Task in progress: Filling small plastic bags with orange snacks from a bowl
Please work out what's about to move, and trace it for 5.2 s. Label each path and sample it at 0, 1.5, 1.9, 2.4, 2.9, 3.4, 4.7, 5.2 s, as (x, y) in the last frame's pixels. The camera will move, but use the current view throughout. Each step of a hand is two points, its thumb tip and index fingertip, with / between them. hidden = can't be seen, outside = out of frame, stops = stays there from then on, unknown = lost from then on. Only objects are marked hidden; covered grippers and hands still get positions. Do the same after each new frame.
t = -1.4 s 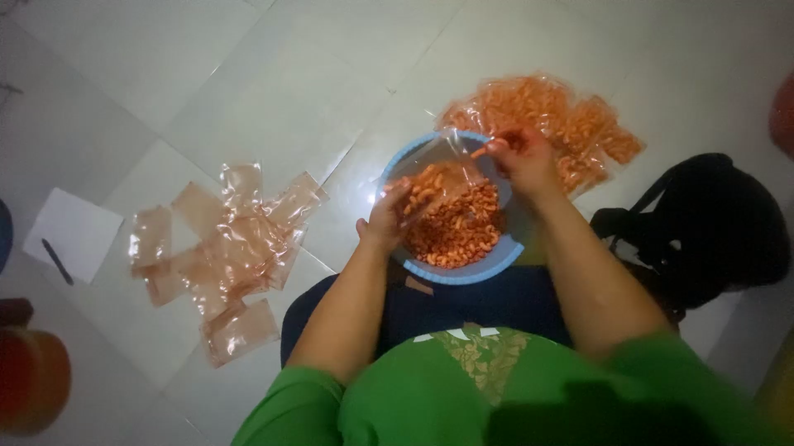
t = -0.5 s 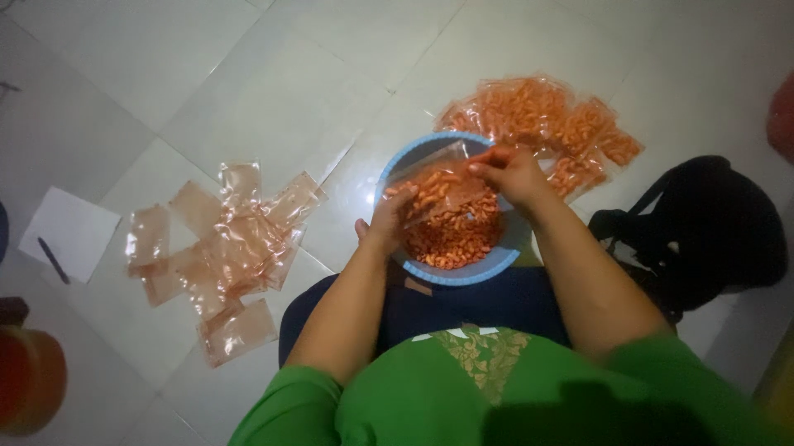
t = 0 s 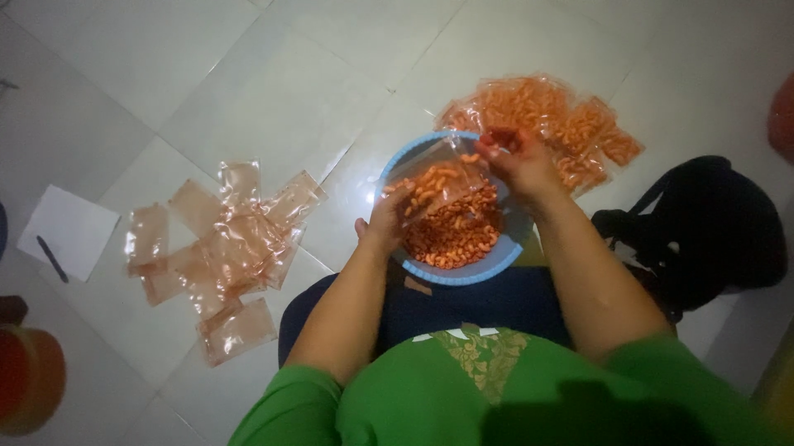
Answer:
small clear plastic snack bag: (438, 181) (434, 178) (437, 179) (449, 213) (447, 229) (446, 231) (439, 195) (433, 197)
left hand: (406, 185)/(399, 192) (426, 196)/(395, 197) (430, 196)/(401, 196) (453, 221)/(444, 212) (440, 197)/(442, 199) (438, 193)/(442, 192) (444, 204)/(433, 179) (440, 197)/(433, 181)
right hand: (483, 153)/(490, 133) (462, 180)/(467, 158) (470, 179)/(469, 158) (473, 189)/(466, 173) (460, 211)/(462, 200) (449, 223)/(448, 214) (468, 197)/(476, 195) (457, 284)/(450, 239)

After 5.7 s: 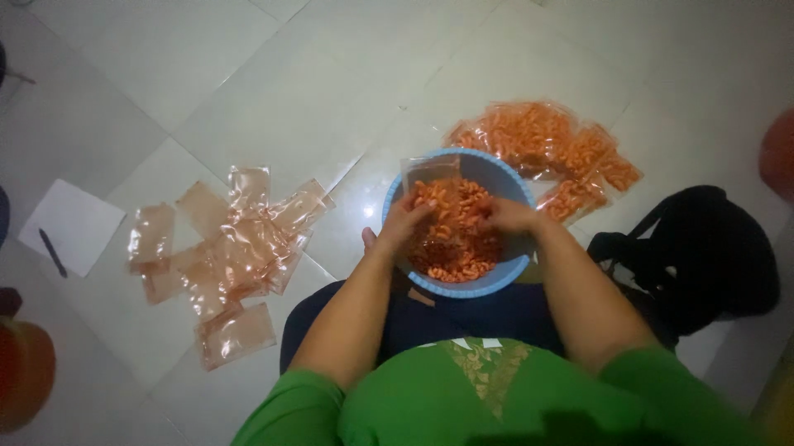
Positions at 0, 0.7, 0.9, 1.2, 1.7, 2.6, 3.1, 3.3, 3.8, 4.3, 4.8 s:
small clear plastic snack bag: (434, 202) (452, 210) (457, 214) (456, 222) stops
handful of orange snacks: (481, 216) (500, 175) (494, 174) (485, 190) (484, 196) (480, 192) hidden hidden hidden hidden hidden
left hand: (437, 202)/(430, 187) (452, 221)/(443, 199) (450, 232)/(443, 208) (461, 237)/(455, 216) (461, 243)/(455, 220) (448, 241)/(446, 213) (452, 240)/(447, 210) (450, 236)/(449, 208) (451, 237)/(445, 204) (454, 242)/(448, 216) (446, 235)/(443, 206)
right hand: (471, 224)/(473, 225) (487, 183)/(488, 169) (480, 187)/(483, 169) (476, 203)/(474, 186) (480, 210)/(472, 196) (475, 207)/(472, 189) (480, 195)/(475, 184) (488, 189)/(478, 161) (485, 193)/(482, 174) (475, 208)/(475, 195) (484, 193)/(478, 177)

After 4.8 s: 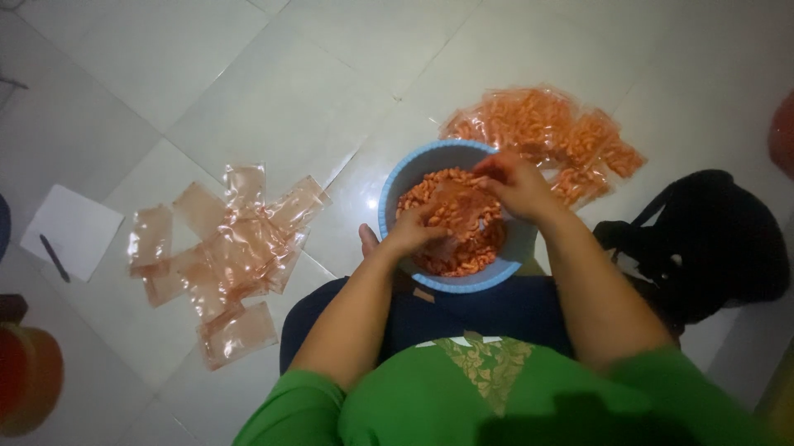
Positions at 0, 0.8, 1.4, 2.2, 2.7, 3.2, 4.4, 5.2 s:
small clear plastic snack bag: (457, 214) (456, 219) (456, 222) (455, 227) (452, 232) (457, 201) (449, 226) (451, 233)
left hand: (444, 230)/(441, 200) (453, 235)/(449, 205) (454, 234)/(446, 198) (458, 221)/(443, 190) (457, 225)/(452, 209) (450, 220)/(445, 196) (454, 220)/(446, 192) (456, 222)/(447, 210)
right hand: (481, 186)/(475, 170) (463, 194)/(470, 186) (469, 216)/(465, 199) (462, 217)/(466, 202) (453, 219)/(454, 210) (474, 192)/(474, 175) (466, 220)/(468, 210) (463, 216)/(465, 210)

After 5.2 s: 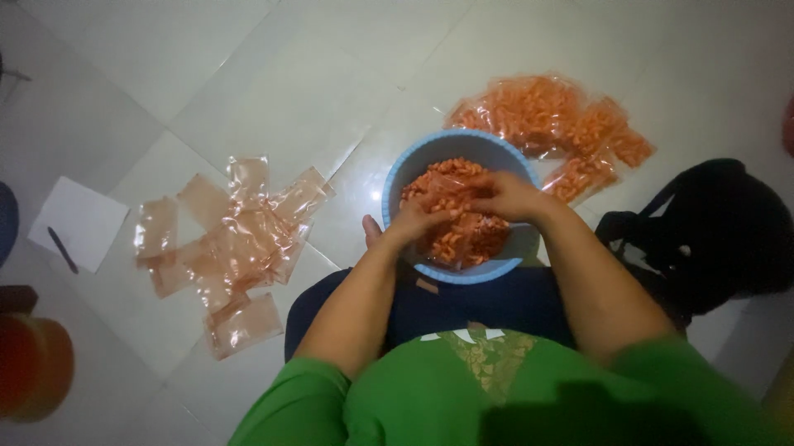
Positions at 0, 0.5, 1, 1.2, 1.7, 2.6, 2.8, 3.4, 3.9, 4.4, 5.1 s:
blue bowl of orange snacks: (460, 206) (460, 206) (460, 206) (460, 206) (460, 206) (460, 206) (460, 206) (460, 206) (460, 206) (461, 208) (442, 196)
left hand: (459, 213)/(450, 201) (459, 203)/(451, 194) (455, 203)/(446, 205) (463, 206)/(452, 200) (459, 201)/(453, 198) (450, 187)/(439, 185) (443, 181)/(434, 180) (434, 181)/(426, 185) (448, 189)/(438, 190) (429, 183)/(416, 193) (435, 186)/(429, 186)
right hand: (467, 207)/(468, 201) (458, 201)/(462, 196) (456, 202)/(455, 193) (465, 193)/(467, 184) (466, 199)/(462, 188) (439, 188)/(443, 176) (454, 186)/(469, 168) (459, 177)/(467, 172) (446, 186)/(450, 180) (497, 170)/(512, 157) (511, 215)/(519, 216)

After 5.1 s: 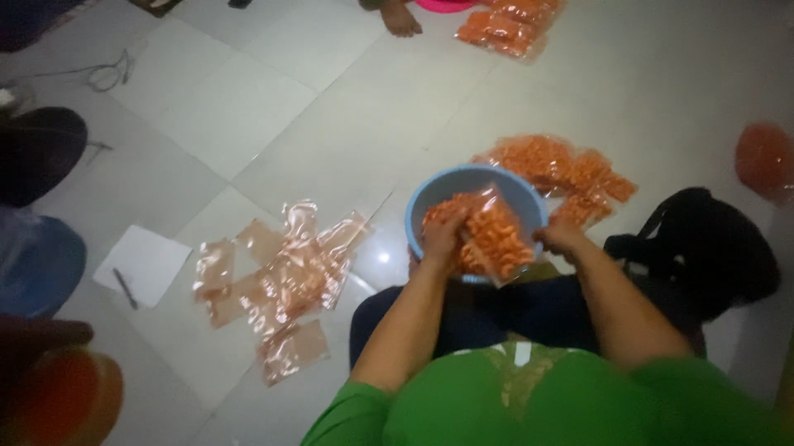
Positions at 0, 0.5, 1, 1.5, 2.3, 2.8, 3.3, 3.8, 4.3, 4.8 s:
small clear plastic snack bag: (493, 235) (481, 245) (479, 240) (524, 229) (489, 238) (495, 245) (500, 238) (508, 234) (499, 247) (498, 238)
blue bowl of orange snacks: (476, 223) (452, 206) (454, 206) (479, 241) (497, 259) (496, 248) stops
left hand: (481, 200)/(472, 207) (450, 217)/(444, 226) (455, 215)/(453, 212) (500, 200)/(497, 198) (489, 207)/(479, 212) (491, 215)/(484, 215) (506, 211)/(498, 212) (502, 201)/(493, 206) (494, 219)/(492, 222) (493, 207)/(489, 210)
right hand: (535, 237)/(542, 238) (524, 210)/(529, 211) (514, 193)/(524, 197) (544, 236)/(551, 238) (546, 245)/(549, 242) (493, 208)/(498, 205) (491, 207)/(497, 208) (512, 206)/(517, 212) (497, 206)/(501, 214) (510, 198)/(510, 204)

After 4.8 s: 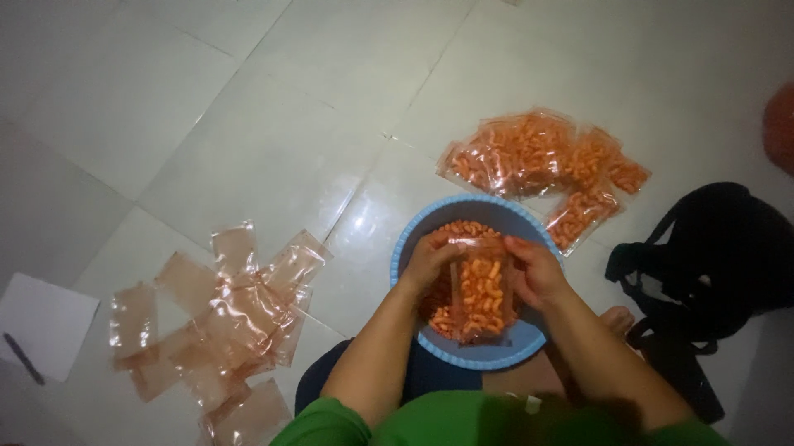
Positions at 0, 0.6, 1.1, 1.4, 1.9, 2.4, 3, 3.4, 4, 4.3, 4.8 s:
right hand: (495, 234)/(495, 241) (481, 246)/(491, 250) (504, 242)/(505, 245) (500, 244)/(502, 247) (491, 249)/(498, 250) (502, 244)/(503, 247) (477, 248)/(483, 246) (486, 245)/(491, 248) (501, 237)/(506, 243) (490, 238)/(500, 244) (486, 242)/(498, 248)

